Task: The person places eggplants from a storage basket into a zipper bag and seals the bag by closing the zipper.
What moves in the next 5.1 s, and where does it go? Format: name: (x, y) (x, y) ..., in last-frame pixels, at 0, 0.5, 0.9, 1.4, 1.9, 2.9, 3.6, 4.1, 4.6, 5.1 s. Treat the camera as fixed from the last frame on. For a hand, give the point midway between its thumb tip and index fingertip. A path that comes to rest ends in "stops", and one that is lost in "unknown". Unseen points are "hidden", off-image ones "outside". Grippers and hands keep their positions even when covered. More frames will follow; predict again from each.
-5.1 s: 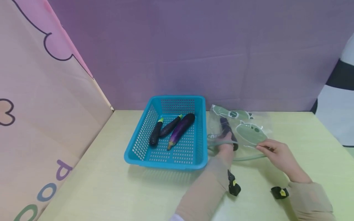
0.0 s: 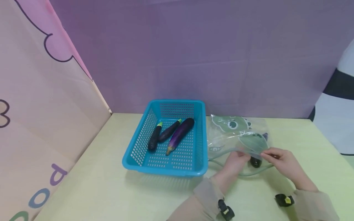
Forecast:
left hand: (251, 150) (256, 154) (257, 154) (260, 153) (252, 143) (226, 127) (224, 123) (222, 118) (213, 108) (201, 105)

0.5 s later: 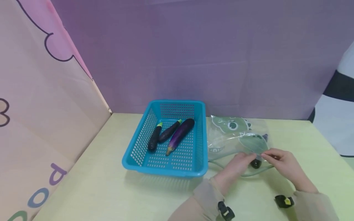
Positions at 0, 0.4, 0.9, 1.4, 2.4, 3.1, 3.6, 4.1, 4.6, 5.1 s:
left hand: (256, 154) (257, 155) (260, 154) (252, 144) (226, 128) (225, 124) (222, 118) (213, 108) (202, 106) (194, 109)

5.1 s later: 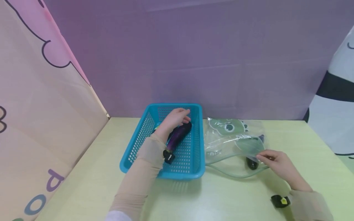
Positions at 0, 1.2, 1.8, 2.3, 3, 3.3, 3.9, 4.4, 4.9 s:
left hand: (190, 111) (186, 117) (184, 120) (182, 122) (182, 126) (181, 127) stops

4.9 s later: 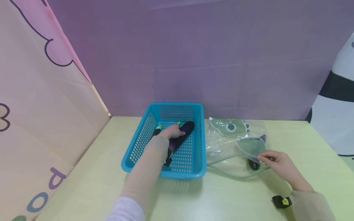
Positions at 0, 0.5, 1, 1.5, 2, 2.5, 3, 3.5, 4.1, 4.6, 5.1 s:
large purple eggplant with pale stem: (181, 138) (181, 137) (182, 137) (181, 137) (182, 136) (183, 133) (183, 131) (185, 128) (185, 126) (188, 124) (188, 122)
left hand: (184, 128) (184, 130) (186, 134) (187, 134) (185, 129) (187, 132) (187, 128) (189, 125) (189, 123) (191, 120) (191, 117)

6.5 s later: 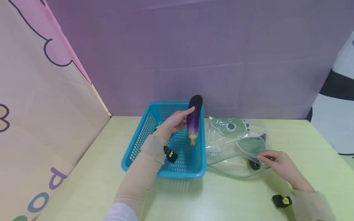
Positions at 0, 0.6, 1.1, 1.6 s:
large purple eggplant with pale stem: (194, 118) (196, 114) (201, 115) hidden
left hand: (197, 111) (197, 107) (202, 107) unknown

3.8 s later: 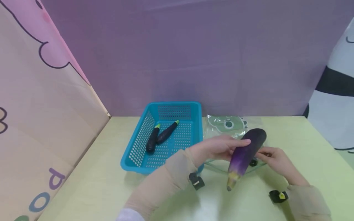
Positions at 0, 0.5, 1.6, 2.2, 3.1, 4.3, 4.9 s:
large purple eggplant with pale stem: (245, 154) (244, 168) (240, 175) (238, 174) (238, 170) (238, 161) (242, 167)
left hand: (249, 148) (248, 160) (242, 166) (241, 166) (239, 162) (235, 153) (240, 159)

